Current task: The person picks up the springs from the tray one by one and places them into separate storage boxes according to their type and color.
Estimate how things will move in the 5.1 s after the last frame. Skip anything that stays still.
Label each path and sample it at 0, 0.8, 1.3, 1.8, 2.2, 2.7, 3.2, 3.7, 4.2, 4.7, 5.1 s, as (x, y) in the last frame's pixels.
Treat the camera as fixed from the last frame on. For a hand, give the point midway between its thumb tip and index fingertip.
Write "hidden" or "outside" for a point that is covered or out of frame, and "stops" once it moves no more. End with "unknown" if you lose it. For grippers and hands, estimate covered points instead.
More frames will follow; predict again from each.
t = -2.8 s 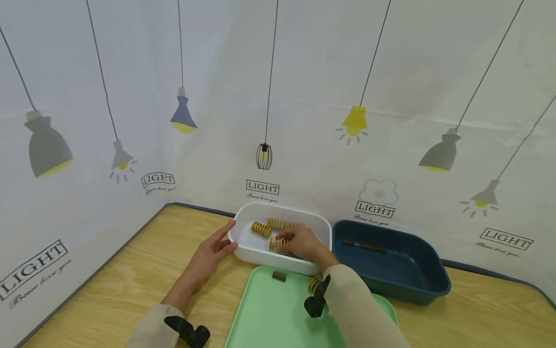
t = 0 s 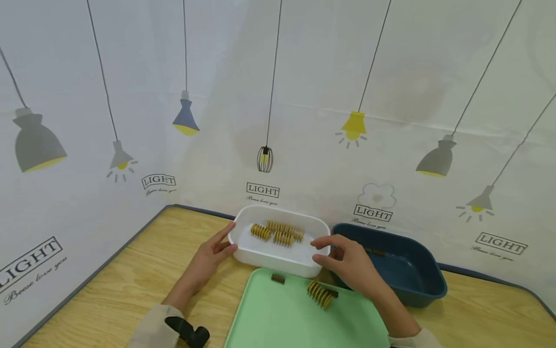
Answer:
small brown spring: (332, 293) (332, 293) (332, 293) (332, 292) (334, 297) (337, 302) (335, 306) (335, 307) (342, 296) (354, 280) (362, 268)
right hand: (311, 248) (327, 281) (327, 284) (329, 287) (327, 293) (331, 297) (332, 300) (331, 301) (339, 292) (350, 276) (358, 266)

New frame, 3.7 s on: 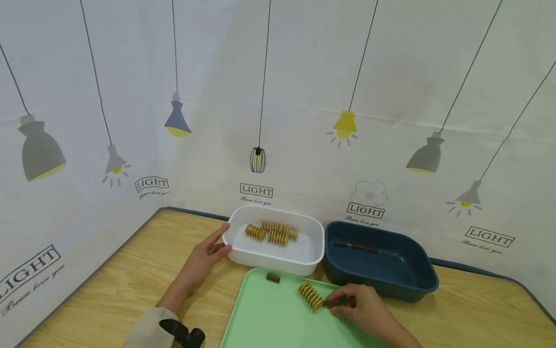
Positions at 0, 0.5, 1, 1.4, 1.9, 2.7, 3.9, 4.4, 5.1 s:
small brown spring: (329, 304) (336, 293) (347, 277) (355, 265) (355, 255) (351, 255) (351, 256) (351, 249) (351, 249)
right hand: (325, 298) (333, 289) (344, 273) (351, 263) (351, 252) (346, 253) (348, 254) (350, 244) (335, 258)

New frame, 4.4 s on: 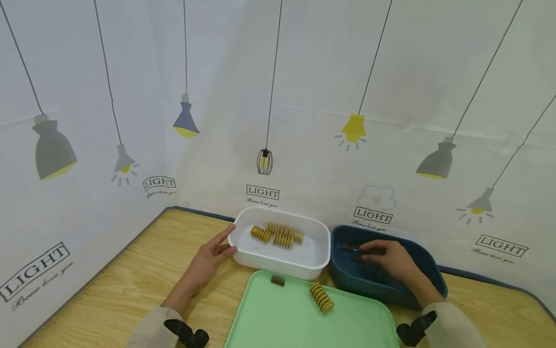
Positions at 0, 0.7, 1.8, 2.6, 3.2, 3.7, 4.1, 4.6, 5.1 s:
large yellow spring: (321, 298) (321, 298) (319, 297) (316, 306) (314, 307) (313, 298) (305, 279) (286, 260) (273, 247)
right hand: (356, 249) (341, 263) (317, 291) (311, 298) (311, 300) (310, 291) (301, 275) (284, 256) (273, 244)

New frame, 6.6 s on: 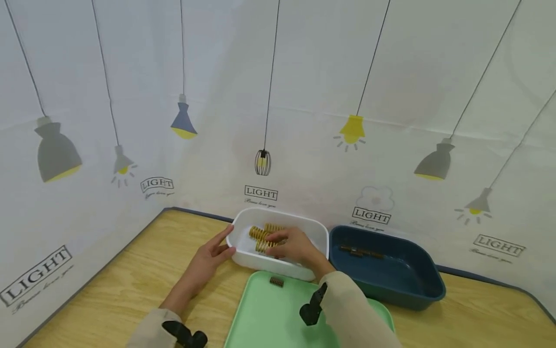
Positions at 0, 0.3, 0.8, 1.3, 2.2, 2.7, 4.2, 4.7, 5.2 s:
large yellow spring: (266, 246) (269, 251) (267, 252) (265, 252) (282, 248) stops
small brown spring: (276, 281) (276, 281) (276, 281) (276, 281) (276, 281) (276, 281) (276, 287) (275, 289) (276, 299)
right hand: (266, 243) (268, 246) (268, 248) (269, 242) (279, 254) (276, 279) (274, 284) (273, 286) (273, 290)

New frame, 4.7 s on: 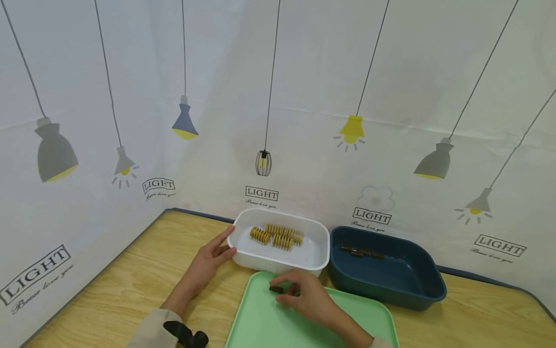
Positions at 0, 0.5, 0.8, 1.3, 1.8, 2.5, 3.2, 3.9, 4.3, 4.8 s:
small brown spring: (276, 289) (277, 299) (277, 299) (277, 300) (276, 302) (289, 293) (332, 267) (356, 256) (355, 256) (356, 264)
right hand: (274, 286) (274, 290) (274, 293) (276, 295) (277, 298) (291, 288) (332, 263) (354, 255) (354, 253) (352, 259)

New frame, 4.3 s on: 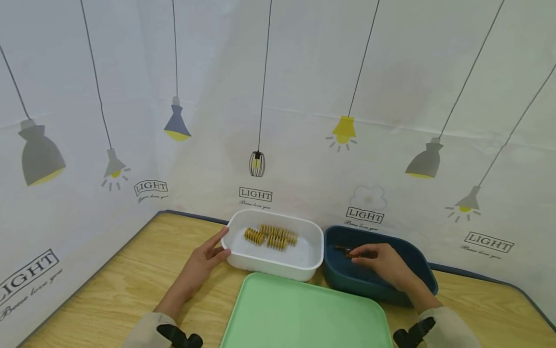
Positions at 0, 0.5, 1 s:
small brown spring: (349, 255) (350, 263) (348, 266)

